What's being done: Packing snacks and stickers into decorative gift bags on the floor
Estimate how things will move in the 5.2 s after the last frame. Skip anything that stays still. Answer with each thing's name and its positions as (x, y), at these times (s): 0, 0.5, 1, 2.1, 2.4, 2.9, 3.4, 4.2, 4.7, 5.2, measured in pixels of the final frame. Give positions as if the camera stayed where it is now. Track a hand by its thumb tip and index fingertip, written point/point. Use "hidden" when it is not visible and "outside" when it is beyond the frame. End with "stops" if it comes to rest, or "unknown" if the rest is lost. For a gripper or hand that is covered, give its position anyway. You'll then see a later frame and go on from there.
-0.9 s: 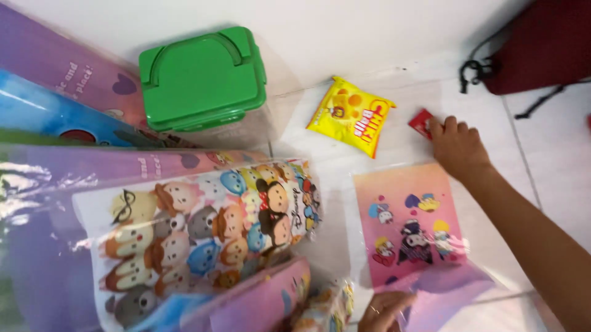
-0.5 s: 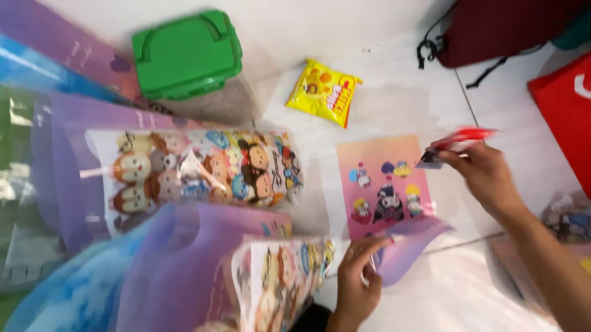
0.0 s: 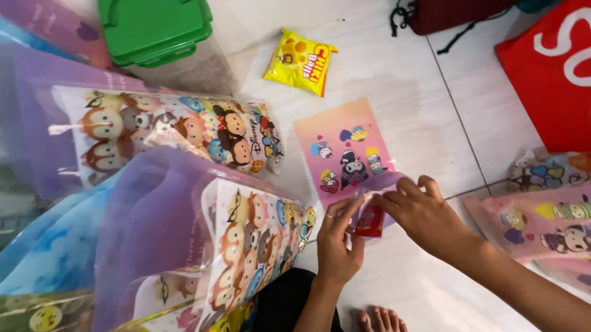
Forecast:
small red snack packet: (369, 221) (365, 207) (365, 207) hidden hidden hidden hidden hidden hidden hidden
yellow Chiki Balls snack bag: (300, 63) (300, 63) (327, 54) (402, 221) (418, 209) hidden hidden hidden hidden hidden
pink and purple cartoon gift bag: (351, 168) (352, 183) (358, 186) (348, 153) (377, 196) (383, 121) (394, 95) (270, 119) (269, 111) (269, 111)
left hand: (352, 234)/(361, 197) (348, 217)/(355, 180) (342, 210)/(351, 183) (337, 232)/(345, 203) (343, 243)/(366, 235) (326, 253)/(376, 204) (434, 219)/(434, 222) (170, 303)/(86, 192) unknown
right hand: (406, 206)/(380, 196) (305, 102)/(297, 64) (327, 83)/(347, 64) (426, 215)/(407, 199) (457, 208)/(440, 189) outside unknown

